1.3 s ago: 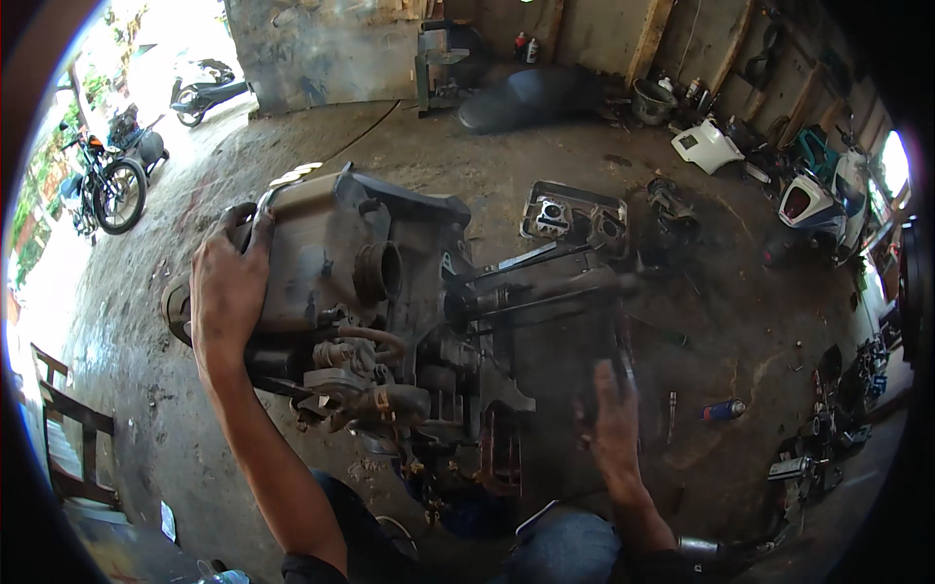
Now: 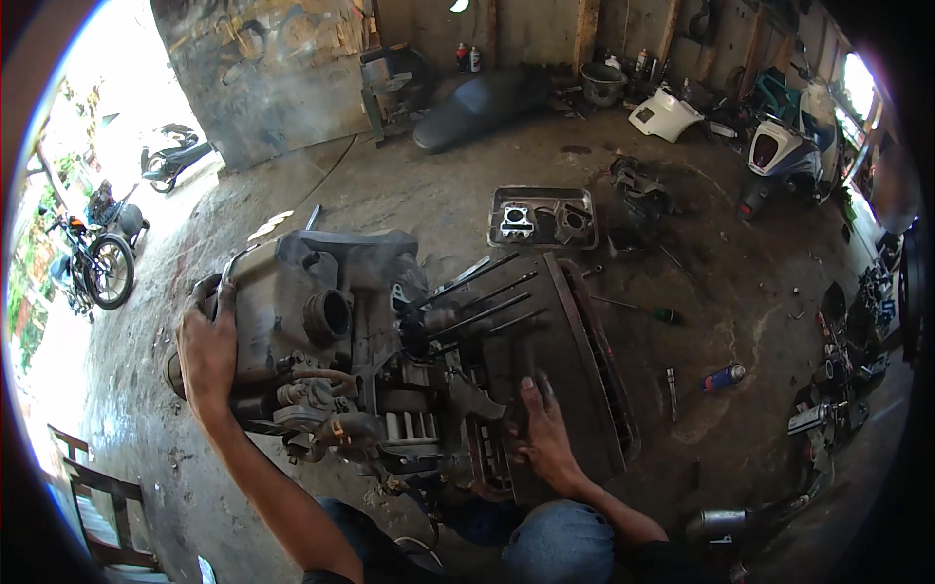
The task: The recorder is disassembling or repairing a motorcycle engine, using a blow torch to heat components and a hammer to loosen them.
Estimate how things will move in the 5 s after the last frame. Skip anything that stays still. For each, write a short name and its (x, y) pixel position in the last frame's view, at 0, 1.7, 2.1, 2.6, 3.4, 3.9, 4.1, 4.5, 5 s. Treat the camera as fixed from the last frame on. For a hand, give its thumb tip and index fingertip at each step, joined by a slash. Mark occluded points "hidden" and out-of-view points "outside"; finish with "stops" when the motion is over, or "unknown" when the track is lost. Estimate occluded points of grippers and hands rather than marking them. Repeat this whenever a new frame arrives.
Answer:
hammer with dark handle: (523, 350) (618, 341) (581, 335) (553, 329) (562, 331) (577, 324) (537, 329) (615, 330) (563, 346)
right hand: (547, 375)/(531, 378) (630, 370)/(600, 385) (586, 365)/(570, 375) (567, 359)/(564, 354) (570, 360)/(565, 365) (564, 355)/(561, 368) (546, 359)/(544, 372) (604, 363)/(590, 372) (560, 373)/(547, 383)

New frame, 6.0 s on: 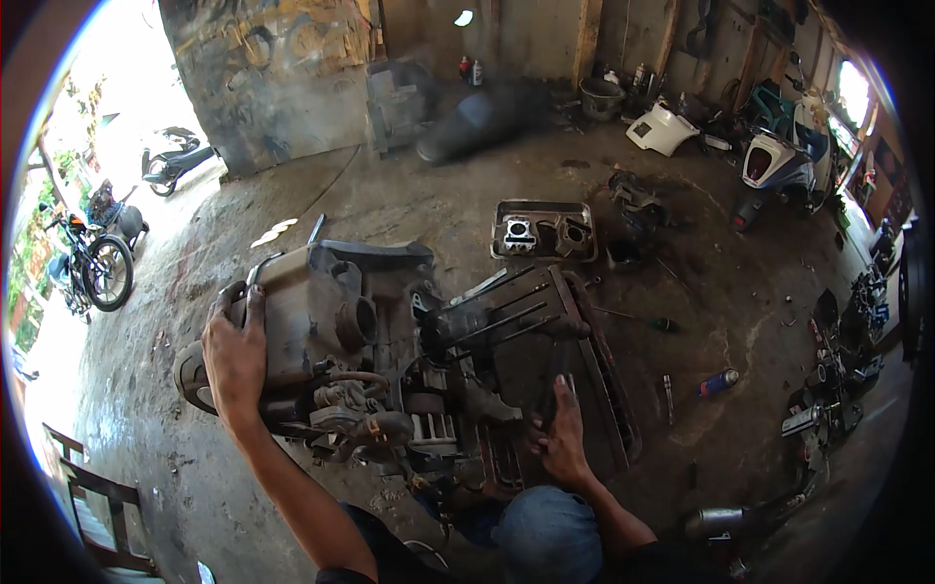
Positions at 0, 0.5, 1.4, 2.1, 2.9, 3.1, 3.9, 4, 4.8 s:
hammer with dark handle: (557, 358) (623, 346) (571, 331) (523, 339) (531, 351) (540, 350) (562, 325) (527, 335) (552, 327)
right hand: (560, 382)/(542, 398) (619, 378)/(592, 387) (552, 364)/(564, 357) (537, 371)/(530, 369) (550, 377)/(535, 373) (550, 382)/(538, 376) (563, 362)/(557, 363) (533, 368)/(536, 362) (544, 361)/(539, 360)

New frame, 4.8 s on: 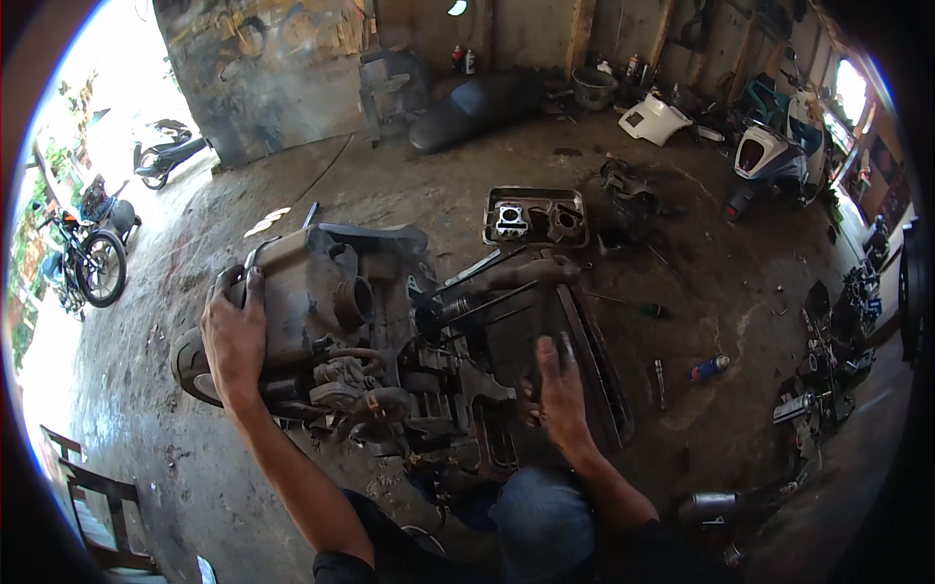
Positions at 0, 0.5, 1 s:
hammer with dark handle: (544, 308) (587, 322) (532, 333)
right hand: (537, 341)/(532, 341) (585, 346)/(561, 360) (543, 358)/(525, 381)

